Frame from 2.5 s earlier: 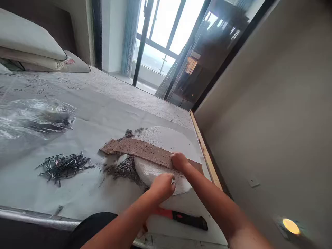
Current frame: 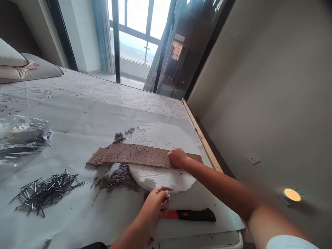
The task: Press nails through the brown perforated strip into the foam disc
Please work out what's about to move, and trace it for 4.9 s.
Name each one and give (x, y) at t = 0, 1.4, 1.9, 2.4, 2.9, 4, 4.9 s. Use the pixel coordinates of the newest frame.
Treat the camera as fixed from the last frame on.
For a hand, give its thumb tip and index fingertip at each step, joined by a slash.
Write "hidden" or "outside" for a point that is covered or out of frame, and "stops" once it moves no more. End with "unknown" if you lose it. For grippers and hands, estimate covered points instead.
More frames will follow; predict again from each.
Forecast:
handful of metal nails: (167, 199) (161, 174) (168, 182) (167, 183) (165, 181) (161, 180) (169, 182)
single metal nail: hidden (172, 148) (169, 175) hidden hidden hidden hidden
left hand: (170, 194)/(171, 190) (163, 174)/(161, 167) (172, 183)/(170, 173) (170, 183)/(172, 174) (168, 180)/(168, 172) (165, 177)/(162, 169) (173, 179)/(174, 174)
right hand: (174, 158)/(172, 159) (175, 149)/(172, 147) (171, 181)/(171, 178) (177, 156)/(175, 156) (173, 159)/(171, 159) (179, 151)/(173, 148) (180, 155)/(179, 158)

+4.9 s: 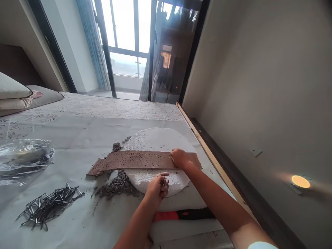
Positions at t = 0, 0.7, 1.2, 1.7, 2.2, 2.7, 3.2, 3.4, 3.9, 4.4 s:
handful of metal nails: (163, 182) (167, 190) (171, 191) (168, 188) (165, 185) (165, 183) (163, 183) (163, 183) (164, 182) (162, 180)
single metal nail: hidden hidden hidden (171, 169) (171, 159) hidden hidden hidden hidden hidden
left hand: (166, 178)/(168, 174) (168, 189)/(169, 180) (173, 189)/(175, 182) unknown
right hand: (174, 156)/(174, 158) (176, 165)/(175, 168) unknown

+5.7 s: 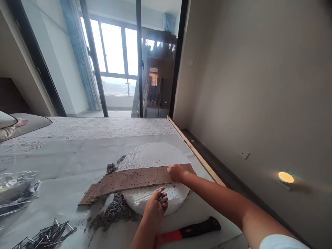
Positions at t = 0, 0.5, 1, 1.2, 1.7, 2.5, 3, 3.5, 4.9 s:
right hand: (173, 174)/(171, 174) (171, 174)/(170, 171) (166, 175)/(166, 170) (171, 175)/(169, 172) (174, 176)/(171, 171) (173, 171)/(172, 170) (171, 173)/(171, 174) (174, 172)/(174, 174) (177, 173)/(175, 173)

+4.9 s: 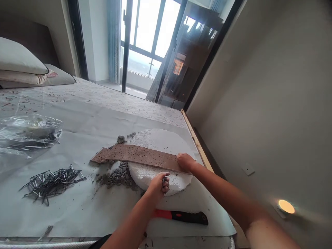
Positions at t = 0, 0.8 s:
handful of metal nails: (164, 181) (174, 203)
left hand: (168, 174)/(168, 174) (179, 195)/(178, 197)
right hand: (181, 162)/(179, 162) (178, 200)/(177, 204)

